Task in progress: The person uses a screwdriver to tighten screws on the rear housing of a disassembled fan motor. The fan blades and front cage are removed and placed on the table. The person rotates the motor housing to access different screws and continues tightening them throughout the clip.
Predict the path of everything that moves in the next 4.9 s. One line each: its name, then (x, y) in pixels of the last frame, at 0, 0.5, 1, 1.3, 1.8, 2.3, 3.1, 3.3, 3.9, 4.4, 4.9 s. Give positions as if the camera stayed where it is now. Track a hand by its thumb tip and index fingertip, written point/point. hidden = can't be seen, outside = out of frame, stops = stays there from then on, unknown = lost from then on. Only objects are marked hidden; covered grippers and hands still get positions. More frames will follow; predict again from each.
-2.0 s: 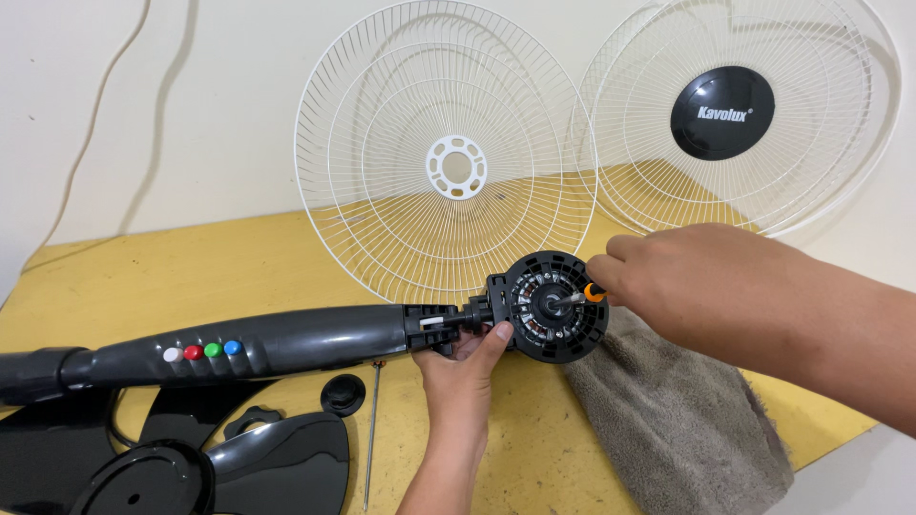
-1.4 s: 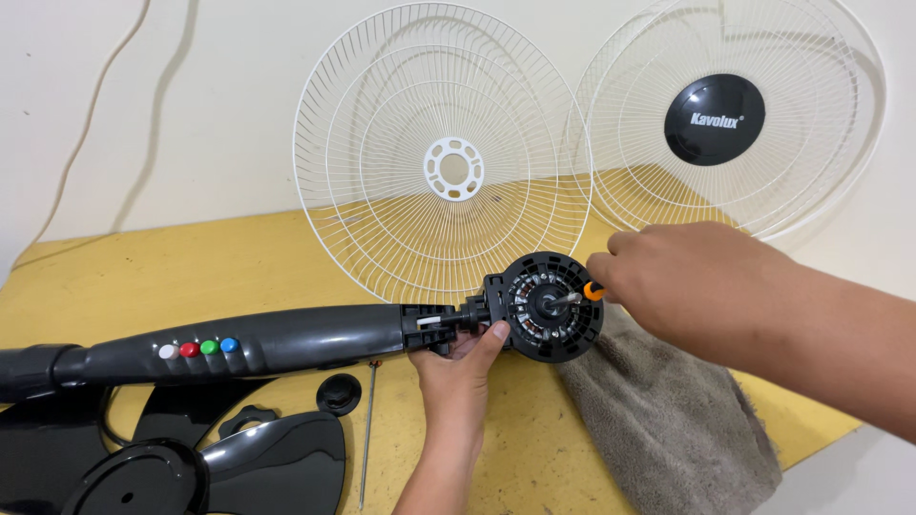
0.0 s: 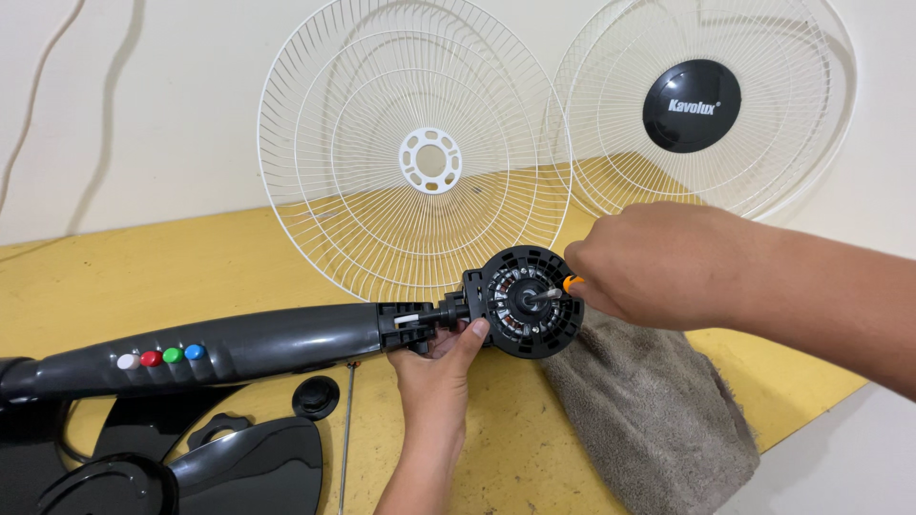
orange and black screwdriver: (572, 285) (591, 269) (603, 232) (559, 254) (573, 264) (573, 279) (593, 334) (588, 336) (585, 338) (587, 313) hidden
black fan motor housing with stand column: (527, 302) (525, 303) (526, 302) (525, 306) (515, 320) stops
left hand: (482, 325)/(422, 316) (478, 326)/(416, 312) (474, 322)/(422, 312) (473, 327)/(425, 310) (468, 345)/(405, 317) (469, 344)/(408, 320) (472, 341)/(417, 319) (469, 340)/(414, 319) (473, 337)/(406, 314) (469, 336)/(415, 322) (443, 330)/(414, 350)
right hand: (574, 299)/(620, 286) (574, 276)/(617, 272) (605, 249)/(595, 249) (549, 287)/(552, 265) (577, 280)/(577, 269) (584, 284)/(571, 284) (583, 282)/(573, 294) (570, 281)/(567, 297) (589, 307)/(587, 305) (601, 313)/(582, 274) (508, 373)/(554, 284)

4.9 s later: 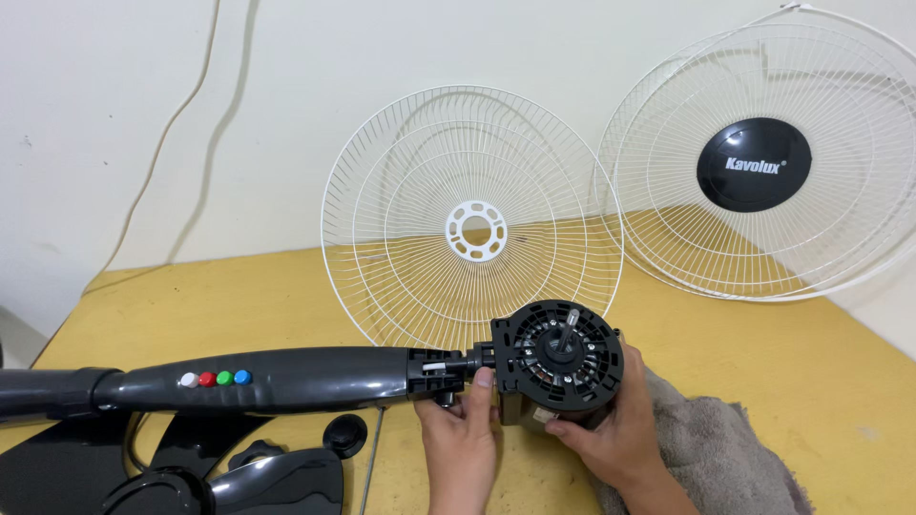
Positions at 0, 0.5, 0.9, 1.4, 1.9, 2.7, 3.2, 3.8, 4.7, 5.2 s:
orange and black screwdriver: hidden hidden hidden (634, 348) (604, 292) (579, 287) (587, 280) (572, 289) (553, 280) (559, 294)
black fan motor housing with stand column: (561, 366) (552, 374) (561, 376) (569, 383) (563, 378) (563, 380) (563, 384) (563, 387) (564, 400) (549, 389)
left hand: (484, 370)/(457, 384) (492, 433)/(434, 428) (570, 351)/(549, 321) (583, 353)/(551, 325) (576, 347)/(541, 303) (575, 348)/(547, 321) (576, 351)/(546, 318) (577, 351)/(548, 317) (562, 313)/(538, 305) (570, 322)/(545, 278)
right hand: (542, 425)/(599, 338) (543, 424)/(594, 332) (547, 429)/(591, 337) (638, 368)/(641, 350) (623, 302)/(636, 272) (582, 297)/(582, 240) (588, 280)/(584, 235) (564, 291)/(557, 245) (548, 284)/(537, 262) (579, 277)/(551, 265)

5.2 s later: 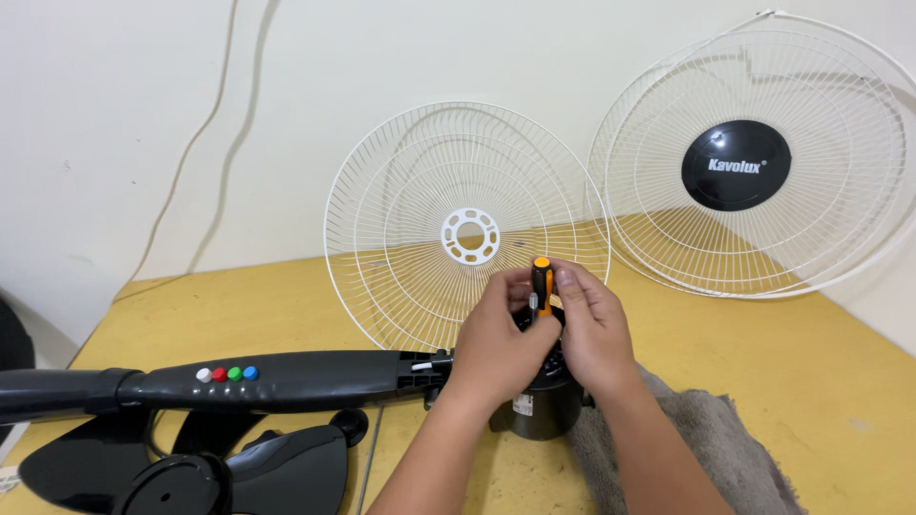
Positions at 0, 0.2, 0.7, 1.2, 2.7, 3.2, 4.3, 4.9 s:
left hand: (550, 311)/(529, 273) (526, 262)/(527, 261) (553, 272)/(551, 265) (557, 268)/(558, 265) (558, 279)/(552, 260) (553, 278)/(546, 259) (552, 279)/(555, 258) (547, 268)/(548, 246)
right hand: (560, 271)/(537, 261) (561, 284)/(544, 271) (556, 296)/(546, 282) (552, 300)/(545, 280) (564, 300)/(550, 286) (569, 298)/(551, 284) (560, 302)/(546, 289) (575, 294)/(551, 285)

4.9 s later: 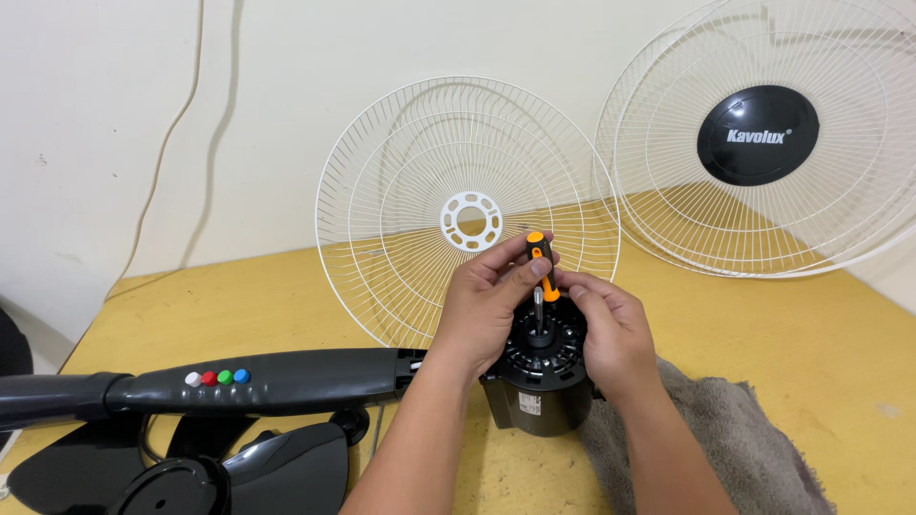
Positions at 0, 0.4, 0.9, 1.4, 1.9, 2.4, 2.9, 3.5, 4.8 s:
orange and black screwdriver: (544, 269) (549, 275) (549, 275) (556, 280) (565, 282) (564, 280) stops
black fan motor housing with stand column: (541, 370) (541, 370) (541, 370) (541, 370) (541, 370) (541, 370) (561, 371) stops
left hand: (546, 263)/(547, 237) (553, 271)/(554, 244) (553, 271)/(555, 245) (561, 281)/(560, 255) (568, 288)/(567, 255) (526, 243)/(556, 244) (578, 263)/(565, 236) (583, 270)/(567, 246) (577, 267)/(566, 248)
right hand: (578, 288)/(552, 278) (578, 290)/(556, 277) (582, 292)/(559, 266) (581, 295)/(559, 272) (578, 294)/(565, 265) (575, 296)/(556, 284) (588, 287)/(562, 277) (637, 291)/(587, 274) (621, 291)/(582, 278)

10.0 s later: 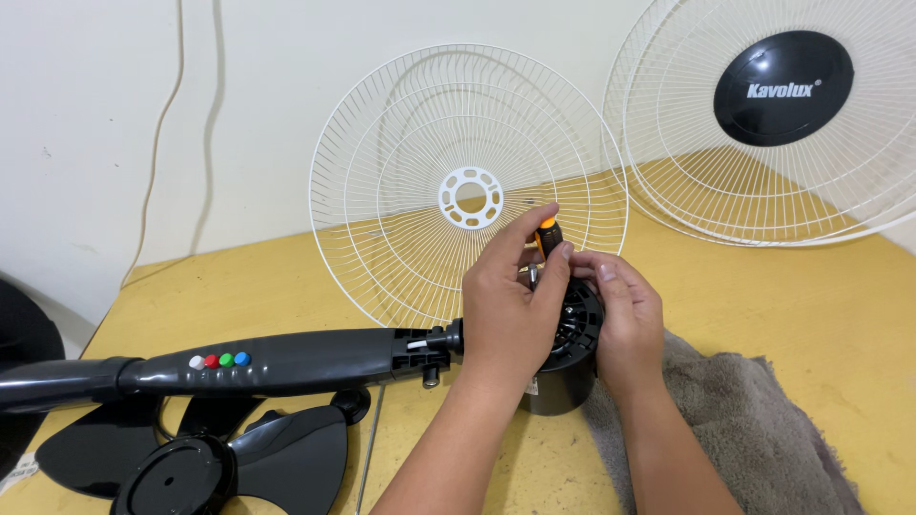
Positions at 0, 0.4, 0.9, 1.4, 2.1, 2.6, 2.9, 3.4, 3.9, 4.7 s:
left hand: (564, 251)/(555, 207) (568, 250)/(557, 210) (576, 254)/(572, 211) (576, 258)/(564, 220) (572, 258)/(571, 218) (572, 255)/(561, 222) (568, 254)/(569, 220) (564, 248)/(564, 214) (572, 248)/(569, 216) (565, 249)/(561, 218)
right hand: (604, 267)/(571, 260) (605, 267)/(572, 260) (607, 265)/(575, 257) (608, 268)/(577, 262) (630, 277)/(578, 261) (651, 270)/(581, 261) (646, 267)/(577, 265) (641, 266)/(578, 266) (634, 265)/(580, 261) (633, 264)/(580, 262)

